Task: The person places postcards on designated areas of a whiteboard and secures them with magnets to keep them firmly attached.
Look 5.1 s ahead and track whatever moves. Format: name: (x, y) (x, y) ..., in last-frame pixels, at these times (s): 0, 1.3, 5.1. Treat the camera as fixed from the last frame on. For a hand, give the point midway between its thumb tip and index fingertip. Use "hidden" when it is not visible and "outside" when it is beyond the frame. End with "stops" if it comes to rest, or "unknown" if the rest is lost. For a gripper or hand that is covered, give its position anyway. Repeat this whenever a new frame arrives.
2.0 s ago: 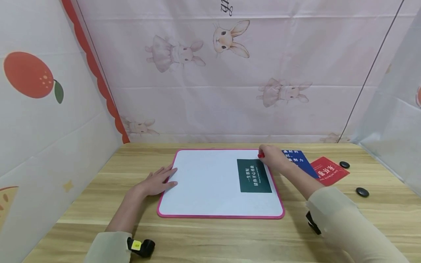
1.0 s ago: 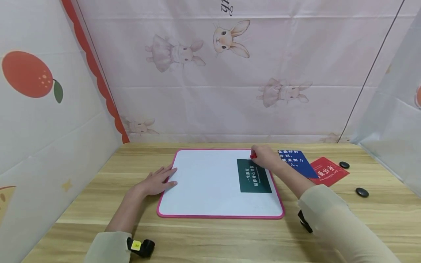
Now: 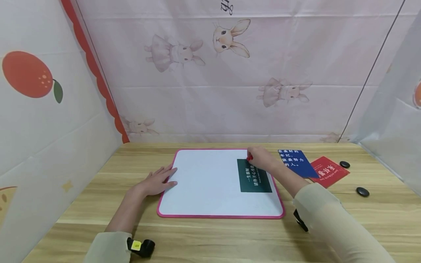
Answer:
right hand: (244, 159) (276, 151) (306, 159)

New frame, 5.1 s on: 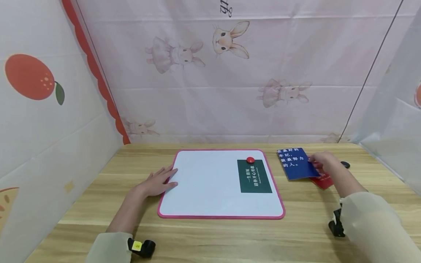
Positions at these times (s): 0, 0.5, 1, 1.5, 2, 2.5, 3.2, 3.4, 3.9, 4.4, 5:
blue postcard with white text: (297, 164) (293, 163) (289, 163) (283, 162) (277, 163) (271, 164) (265, 164) (263, 163) (260, 164) (256, 164) (250, 166)

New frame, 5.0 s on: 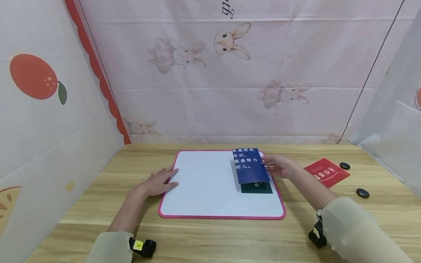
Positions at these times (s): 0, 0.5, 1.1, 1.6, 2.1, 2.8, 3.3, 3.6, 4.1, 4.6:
blue postcard with white text: (250, 166) (246, 166) (242, 168) (237, 168) (233, 168) (228, 171) (226, 172) (225, 172) (223, 173) (223, 175)
right hand: (259, 160) (256, 159) (251, 160) (247, 160) (243, 161) (238, 163) (236, 164) (235, 165) (233, 168) (232, 170)

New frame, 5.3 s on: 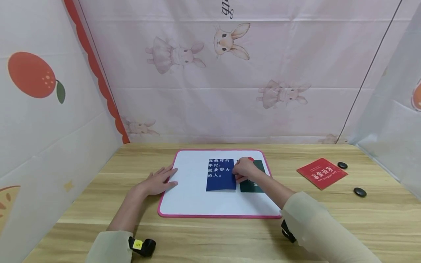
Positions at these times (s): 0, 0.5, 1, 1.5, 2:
right hand: (230, 170) (231, 169) (233, 164) (246, 155) (266, 154)

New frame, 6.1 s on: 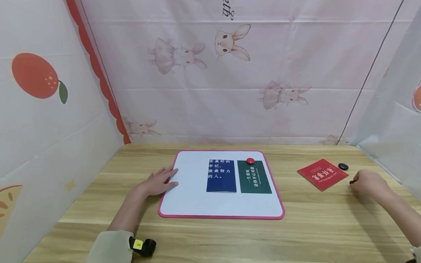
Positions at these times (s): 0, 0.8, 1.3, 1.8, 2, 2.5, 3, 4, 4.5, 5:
black round magnet: hidden hidden (333, 172) (324, 169) (320, 169) (311, 166) (304, 165) (290, 162) (284, 161) (278, 160)

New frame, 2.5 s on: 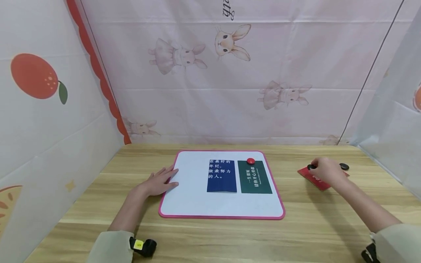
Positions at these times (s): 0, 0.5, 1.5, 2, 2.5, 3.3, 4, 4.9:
black round magnet: (312, 167) (305, 165) (290, 162) (284, 161) (278, 160) (271, 159) (263, 158) (252, 157)
right hand: (308, 169) (299, 168) (286, 164) (280, 163) (274, 161) (267, 160) (258, 159) (247, 158)

